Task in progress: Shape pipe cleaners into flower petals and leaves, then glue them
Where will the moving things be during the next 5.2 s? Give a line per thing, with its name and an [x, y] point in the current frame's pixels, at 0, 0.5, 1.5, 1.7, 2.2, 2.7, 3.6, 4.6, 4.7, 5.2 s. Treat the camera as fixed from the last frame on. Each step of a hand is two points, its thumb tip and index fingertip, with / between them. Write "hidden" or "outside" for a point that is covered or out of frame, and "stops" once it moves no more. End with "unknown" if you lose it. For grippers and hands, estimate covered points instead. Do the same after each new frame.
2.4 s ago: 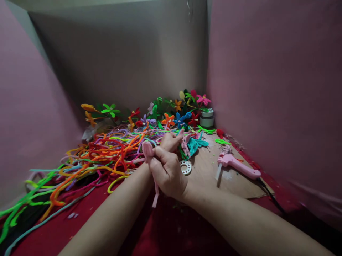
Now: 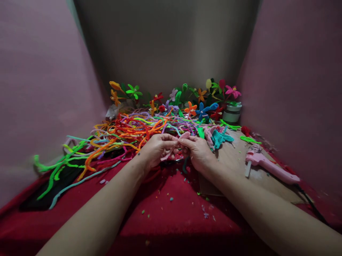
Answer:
pink pipe cleaner petal: [181, 139] [180, 139] [181, 137] [180, 138] [182, 137] [182, 138] [182, 141] [184, 137] [184, 136] [192, 132]
left hand: [180, 145]/[178, 143] [176, 145]/[175, 148] [173, 137]/[176, 144] [175, 141]/[177, 145] [179, 143]/[177, 149] [179, 142]/[179, 148] [181, 146]/[180, 151] [183, 146]/[180, 150] [182, 145]/[180, 150] [189, 155]/[181, 160]
right hand: [179, 140]/[181, 143] [179, 142]/[177, 145] [180, 138]/[182, 141] [179, 138]/[180, 141] [180, 139]/[181, 144] [180, 138]/[180, 143] [181, 137]/[182, 140] [180, 136]/[181, 142] [179, 138]/[179, 142] [186, 134]/[188, 139]

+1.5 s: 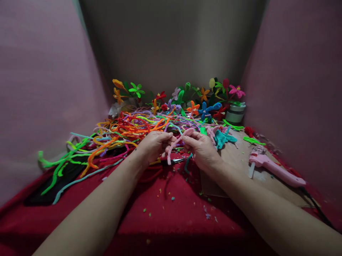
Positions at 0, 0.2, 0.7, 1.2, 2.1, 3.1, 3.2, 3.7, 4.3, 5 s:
pink pipe cleaner petal: [183, 137] [182, 137] [185, 137] [184, 137] [184, 140] [186, 136] [186, 135] [194, 131] [182, 139] [177, 141]
left hand: [175, 136]/[178, 143] [177, 140]/[179, 144] [181, 142]/[179, 148] [182, 141]/[181, 147] [183, 145]/[182, 150] [185, 145]/[182, 150] [184, 144]/[182, 149] [191, 155]/[183, 159] [177, 140]/[177, 142] [182, 141]/[179, 143]
right hand: [183, 137]/[184, 140] [181, 137]/[182, 140] [182, 138]/[183, 143] [182, 137]/[182, 142] [183, 136]/[185, 139] [182, 135]/[183, 141] [181, 137]/[181, 142] [188, 133]/[190, 138] [178, 141]/[181, 147] [173, 152]/[178, 156]

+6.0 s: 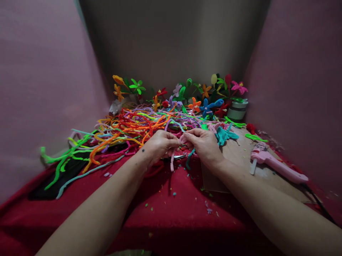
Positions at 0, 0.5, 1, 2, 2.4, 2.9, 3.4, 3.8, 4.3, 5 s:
pink pipe cleaner petal: [181, 142] [180, 144] [184, 137] [187, 134] [188, 132] [190, 129] [189, 131] stops
left hand: [184, 143]/[180, 149] [185, 141]/[182, 144] [185, 140]/[181, 143] [186, 141]/[183, 146] [186, 143]/[182, 148] [186, 137]/[185, 144] stops
right hand: [185, 134]/[182, 139] [187, 132]/[184, 135] [190, 126]/[185, 136] [181, 134]/[182, 142] stops

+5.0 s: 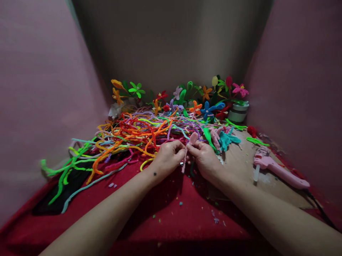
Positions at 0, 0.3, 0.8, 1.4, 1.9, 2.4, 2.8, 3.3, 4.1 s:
pink pipe cleaner petal: [192, 140] [190, 141] [187, 141] [187, 142] [187, 143] [190, 137] [188, 134] [218, 116] hidden
left hand: [186, 151]/[187, 156] [188, 152]/[186, 157] [188, 149]/[183, 155] [184, 151]/[187, 159] [185, 156]/[185, 161] [187, 160]/[184, 165] [187, 161]/[185, 165] [186, 159]/[184, 163] [180, 149]/[177, 153]
right hand: [187, 144]/[187, 150] [184, 147]/[185, 153] [186, 144]/[187, 149] [185, 147]/[186, 151] [184, 148]/[186, 151] [185, 146]/[186, 150] [186, 145]/[188, 152] [218, 127]/[219, 131] [193, 145]/[191, 149]

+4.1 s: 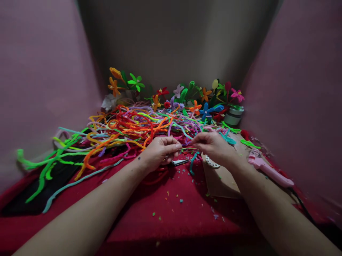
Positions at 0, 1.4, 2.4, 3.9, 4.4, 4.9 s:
short teal pipe cleaner: [192, 163] [185, 151] [185, 149] [98, 95] [189, 122] [188, 119]
left hand: [183, 146]/[179, 150] [187, 159]/[179, 163] [180, 158]/[178, 159] [151, 121]/[152, 115] [191, 134]/[195, 127] [192, 131]/[192, 126]
right hand: [196, 143]/[193, 147] [191, 147]/[191, 150] [193, 146]/[197, 151] [200, 129]/[196, 130] [194, 134]/[191, 135] [211, 109]/[214, 111]

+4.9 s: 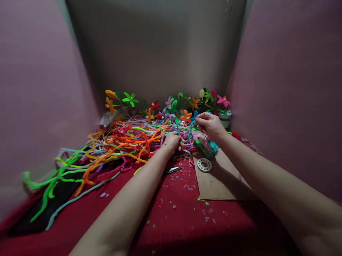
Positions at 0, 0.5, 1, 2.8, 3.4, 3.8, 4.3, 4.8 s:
short teal pipe cleaner: [177, 129] [180, 129] [180, 144] [61, 161] stops
short teal pipe cleaner: [191, 129] [185, 143] [182, 144] [61, 163] [57, 168] stops
left hand: [183, 139]/[183, 134] [181, 140]/[182, 140] [182, 153]/[183, 156] [72, 159]/[59, 164] [154, 162]/[160, 160] [151, 150]/[156, 150] [149, 150]/[155, 143] [151, 152]/[155, 148]
right hand: [195, 119]/[199, 119] [190, 128]/[193, 127] [186, 136]/[190, 134] [178, 149]/[179, 152] [174, 158]/[173, 161] [174, 159]/[172, 163] [173, 160]/[170, 163] [175, 156]/[172, 159]

